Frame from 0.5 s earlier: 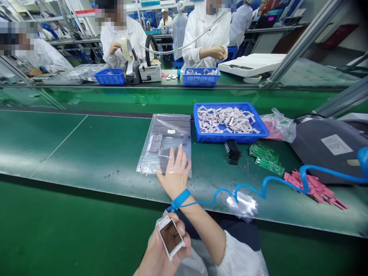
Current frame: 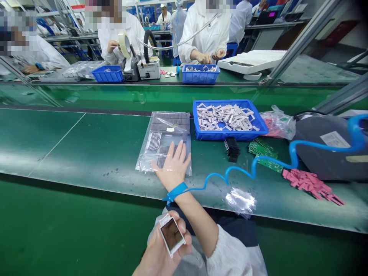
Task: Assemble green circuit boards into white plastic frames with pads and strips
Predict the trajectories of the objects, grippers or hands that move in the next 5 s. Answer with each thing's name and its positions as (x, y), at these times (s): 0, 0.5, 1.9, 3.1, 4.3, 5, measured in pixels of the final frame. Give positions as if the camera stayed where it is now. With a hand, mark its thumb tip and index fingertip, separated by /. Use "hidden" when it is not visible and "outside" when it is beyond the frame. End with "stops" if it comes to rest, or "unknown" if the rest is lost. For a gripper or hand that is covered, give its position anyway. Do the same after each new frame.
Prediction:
white plastic frame with dark screen: (172, 235) (170, 231) (142, 187) stops
large stack of black-edged white pads: (168, 157) (167, 161) (179, 197) (211, 186) (216, 172) (216, 172)
left hand: (161, 227)/(174, 217) (158, 226)/(171, 215) (135, 184)/(140, 178) stops
right hand: (154, 159)/(173, 141) (159, 158)/(167, 144) (177, 208)/(169, 190) (213, 197)/(198, 182) (226, 186)/(200, 156) (213, 169)/(203, 176)

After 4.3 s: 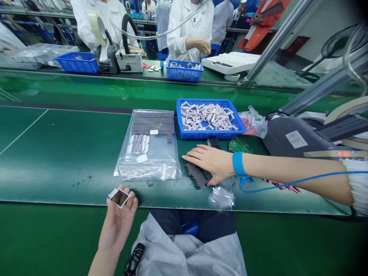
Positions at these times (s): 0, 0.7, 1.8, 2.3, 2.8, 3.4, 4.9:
white plastic frame with dark screen: (119, 198) (118, 198) (119, 198) (117, 198) (87, 170) (91, 166) (93, 166)
left hand: (109, 197)/(119, 186) (109, 196)/(119, 187) (110, 198)/(120, 186) (108, 198)/(117, 187) (67, 169)/(85, 161) (78, 167)/(91, 159) (84, 167)/(90, 159)
right hand: (208, 185)/(183, 157) (196, 170)/(186, 178) (182, 167)/(182, 157) (146, 230)/(144, 198) (126, 224)/(128, 191) (136, 185)/(138, 165) unknown

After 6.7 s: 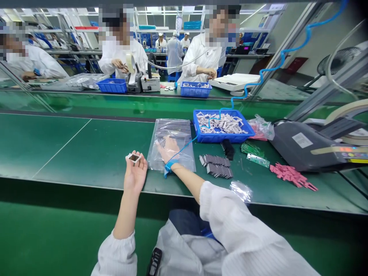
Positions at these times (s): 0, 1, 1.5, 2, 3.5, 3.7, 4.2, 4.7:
medium stack of black-edged white pads: (167, 146) (161, 165) (236, 168) (243, 173) (241, 167) stops
right hand: (158, 142)/(163, 139) (156, 171)/(157, 165) (241, 173)/(230, 164) (246, 178)/(237, 175) (216, 181)/(207, 179) (173, 198)/(170, 176) (170, 157)/(178, 140) (168, 152)/(177, 141)

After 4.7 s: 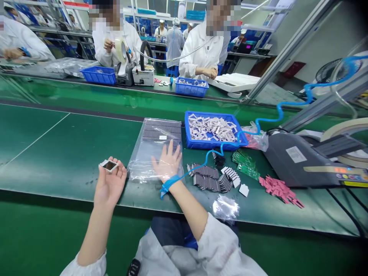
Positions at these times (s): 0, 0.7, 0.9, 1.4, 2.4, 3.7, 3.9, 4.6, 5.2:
white plastic frame with dark screen: (109, 166) (108, 166) (109, 166) (108, 166) (123, 181) (251, 265) outside outside (220, 252)
small stack of black-edged white pads: (173, 148) (166, 168) (163, 172) (184, 193) (191, 196) stops
single white pad with tab: hidden hidden hidden hidden (213, 204) (247, 233) (262, 248) (259, 257) (229, 237)
left hand: (98, 166)/(109, 158) (98, 165)/(109, 158) (100, 165)/(110, 158) (97, 165)/(109, 158) (108, 175)/(126, 168) (240, 255)/(252, 253) (246, 264)/(257, 263) outside (211, 239)/(224, 243)
right hand: (153, 158)/(165, 145) (159, 182)/(158, 176) (161, 184)/(154, 181) (189, 206)/(183, 207) (212, 206)/(212, 197) (252, 239)/(255, 224) (254, 256)/(248, 227) (250, 269)/(243, 245) (248, 214)/(244, 214)

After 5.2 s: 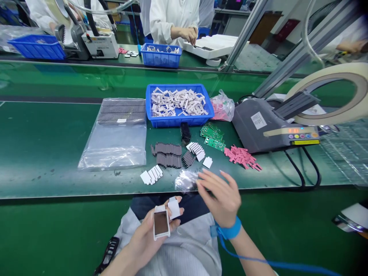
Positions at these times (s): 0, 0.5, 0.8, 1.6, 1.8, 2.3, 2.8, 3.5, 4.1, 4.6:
white plastic frame with dark screen: (161, 223) (185, 231) (234, 239) (307, 253) (295, 241) (259, 218) (255, 226) (269, 244) (237, 234) (223, 221)
single white pad with tab: (174, 208) (199, 213) (247, 229) (317, 253) (310, 245) (299, 236) (297, 236) (303, 237) (285, 237) (256, 223)
left hand: (153, 213)/(170, 213) (176, 220)/(194, 228) (228, 230)/(241, 234) (306, 234)/(322, 255) (288, 226)/(304, 246) (259, 207)/(266, 218) (255, 216)/(262, 228) (273, 235)/(275, 246) (230, 230)/(235, 217) (217, 221)/(219, 201)
right hand: (200, 184)/(196, 184) (212, 207)/(202, 213) (263, 229)/(235, 213) (320, 256)/(303, 241) (316, 249)/(297, 233) (310, 241)/(292, 225) (306, 242)/(289, 227) (313, 240)/(294, 227) (309, 247)/(262, 221) (277, 226)/(238, 216)

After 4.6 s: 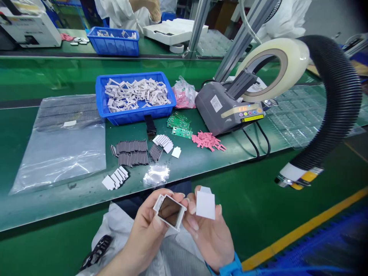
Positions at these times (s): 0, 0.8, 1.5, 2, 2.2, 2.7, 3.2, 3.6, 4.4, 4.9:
white plastic frame with dark screen: (170, 212) (175, 216) (173, 210) (173, 214) (172, 214) (172, 212) (178, 220) (174, 209) (191, 223) (249, 198)
single white pad with tab: (205, 204) (176, 215) (172, 209) (172, 213) (172, 213) (171, 210) (178, 218) (174, 208) (191, 221) hidden
small pink strip: hidden hidden hidden (212, 150) (215, 148) (184, 214) (183, 234) (182, 222) (201, 218) hidden
left hand: (162, 215)/(170, 191) (171, 228)/(175, 199) (163, 211)/(172, 194) (164, 211)/(173, 195) (164, 211)/(173, 196) (166, 210)/(176, 195) (174, 215)/(182, 201) (169, 213)/(175, 192) (186, 236)/(204, 227) (251, 191)/(255, 194)
right hand: (220, 202)/(193, 200) (183, 225)/(177, 215) (217, 157)/(219, 154) (213, 149)/(212, 149) (215, 149)/(213, 150) (200, 212)/(186, 213) (210, 274)/(183, 244) (182, 220)/(178, 223) (196, 232)/(200, 214) (274, 256)/(279, 244)

